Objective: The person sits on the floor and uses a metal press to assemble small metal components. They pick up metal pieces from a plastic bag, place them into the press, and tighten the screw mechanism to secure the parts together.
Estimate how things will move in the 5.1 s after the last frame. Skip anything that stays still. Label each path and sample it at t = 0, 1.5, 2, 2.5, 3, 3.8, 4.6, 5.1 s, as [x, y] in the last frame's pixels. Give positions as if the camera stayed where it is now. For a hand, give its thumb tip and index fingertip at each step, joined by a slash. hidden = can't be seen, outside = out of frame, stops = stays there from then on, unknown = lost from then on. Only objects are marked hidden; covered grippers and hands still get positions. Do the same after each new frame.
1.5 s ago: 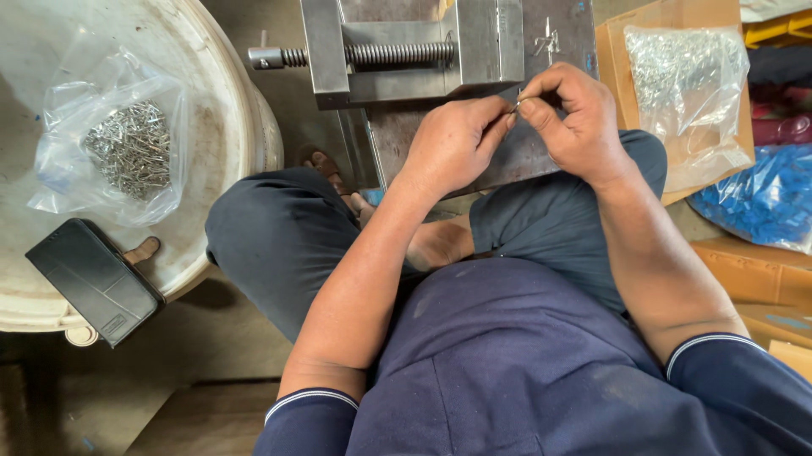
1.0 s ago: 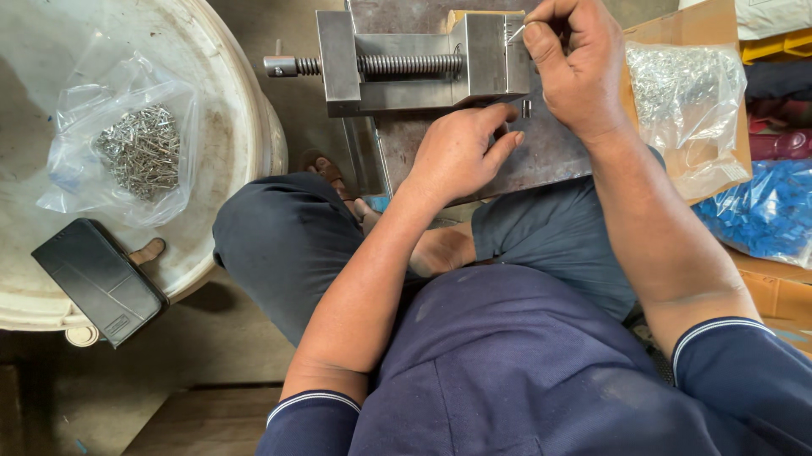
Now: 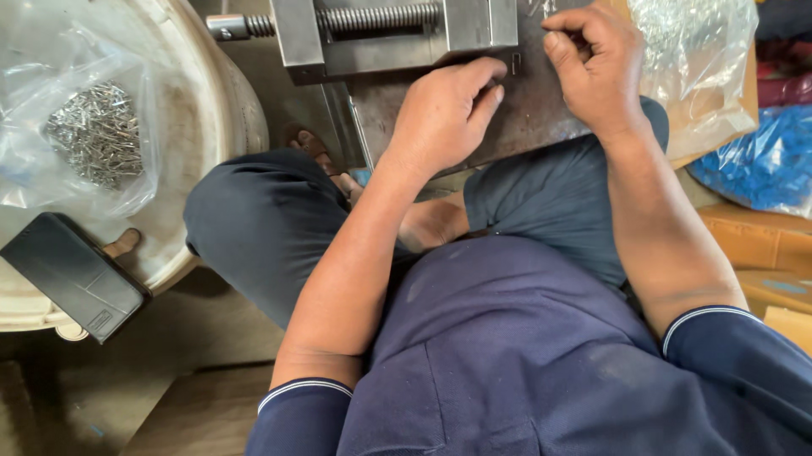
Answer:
small silver metal pin: hidden [514, 76] [513, 80] outside outside outside [494, 15] [503, 47]
left hand: [500, 93]/[501, 71] [512, 88]/[504, 87] [506, 86]/[506, 82] [513, 99]/[504, 73] [513, 101]/[504, 75] [512, 100]/[504, 74] [507, 97]/[497, 79] [514, 96]/[501, 82]
right hand: [553, 36]/[552, 29] [520, 70]/[537, 71] [517, 82]/[523, 74] outside outside outside [499, 60]/[513, 16] [516, 69]/[523, 66]

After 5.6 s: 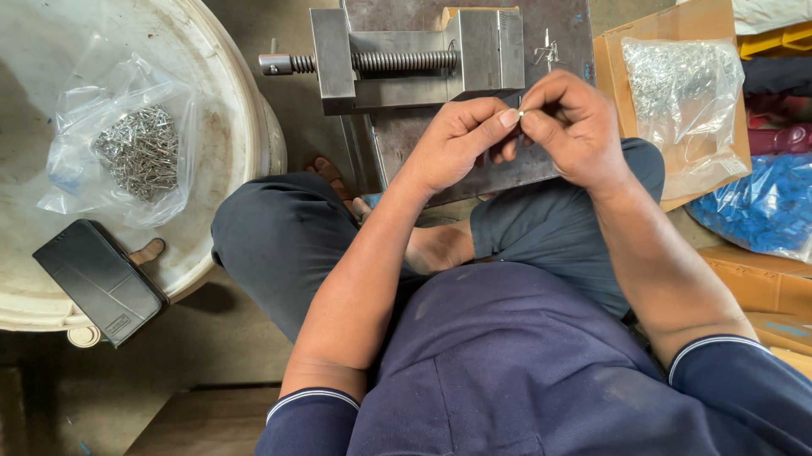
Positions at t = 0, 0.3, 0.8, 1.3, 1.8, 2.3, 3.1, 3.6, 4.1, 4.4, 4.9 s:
small silver metal pin: [520, 114] [513, 39] hidden hidden hidden hidden hidden hidden hidden hidden hidden
small silver metal pin: hidden hidden hidden hidden [522, 123] [520, 112] [498, 33] hidden hidden hidden hidden
small cluster of thin metal pins: [547, 53] [547, 53] [547, 53] [547, 53] [547, 53] [547, 53] [547, 53] [547, 53] [547, 53] [547, 53] [546, 81]
left hand: [510, 113]/[511, 139] [525, 127]/[515, 134] [519, 121]/[514, 125] [510, 122]/[506, 116] [515, 123]/[515, 121] [514, 118]/[510, 126] [518, 135]/[512, 114] [514, 132]/[508, 111] [513, 129]/[507, 109] [510, 131]/[505, 114] [524, 132]/[517, 113]
right hand: [527, 117]/[531, 114] [540, 43]/[541, 40] [542, 49]/[537, 33] [530, 123]/[534, 113] [535, 114]/[530, 117] [522, 113]/[531, 106] [511, 28]/[513, 27] [592, 34]/[590, 25] [507, 125]/[526, 63] [584, 62]/[589, 47] [547, 93]/[548, 93]

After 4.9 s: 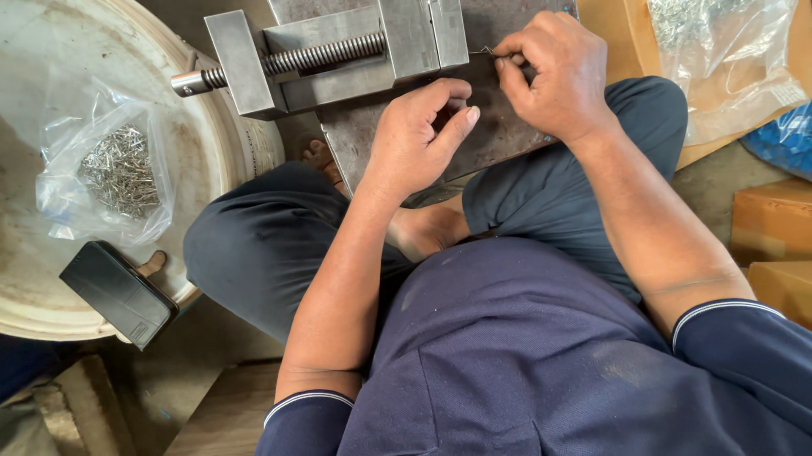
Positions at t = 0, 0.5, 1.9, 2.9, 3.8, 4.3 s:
small cluster of thin metal pins: [490, 52] [491, 62] [474, 72] [474, 72] [488, 65] [479, 68]
small silver metal pin: hidden hidden [474, 87] [425, 20] hidden hidden
left hand: [474, 114]/[467, 92] [476, 116]/[469, 89] [464, 101]/[467, 103] [473, 117]/[468, 93] [468, 109]/[460, 97] [470, 111]/[463, 96]
right hand: [507, 59]/[507, 60] [504, 67]/[511, 63] [483, 86]/[488, 80] [445, 15]/[443, 15] [504, 76]/[507, 64] [494, 86]/[504, 73]

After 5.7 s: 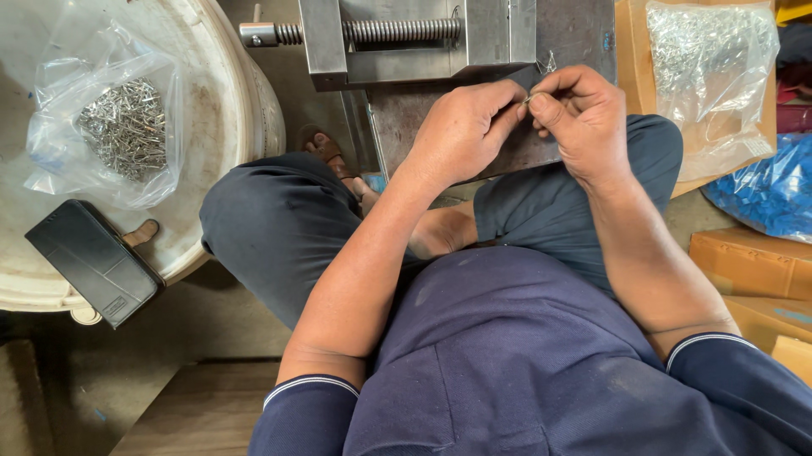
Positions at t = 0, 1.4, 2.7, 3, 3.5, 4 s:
small silver metal pin: [527, 99] [519, 1] hidden hidden hidden hidden
left hand: [525, 110]/[523, 104] [528, 120]/[523, 96] [527, 116]/[524, 93] [554, 120]/[553, 96] outside/[700, 452] [589, 428]/[645, 431]
right hand: [537, 99]/[543, 92] [532, 1]/[538, 1] [550, 98]/[550, 93] [559, 84]/[562, 75] [558, 90]/[563, 88] [554, 94]/[559, 88]

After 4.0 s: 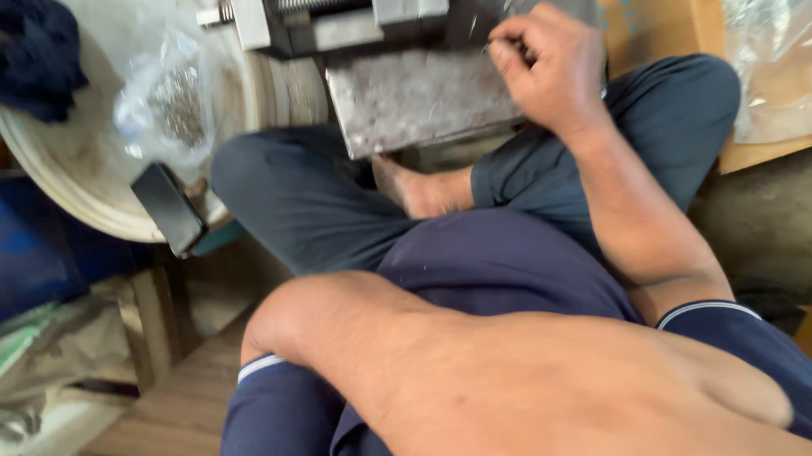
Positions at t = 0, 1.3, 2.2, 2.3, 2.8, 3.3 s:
small silver metal pin: hidden [498, 45] [464, 76] [466, 78] [461, 87] outside
left hand: [527, 393]/[593, 409] [455, 86]/[444, 95] [452, 82]/[470, 83] [455, 81]/[467, 94] [454, 89]/[459, 104] [448, 83]/[459, 66]
right hand: [498, 47]/[501, 41] [507, 65]/[508, 47] [480, 71]/[483, 77] [479, 73]/[484, 77] [461, 91]/[464, 82] outside

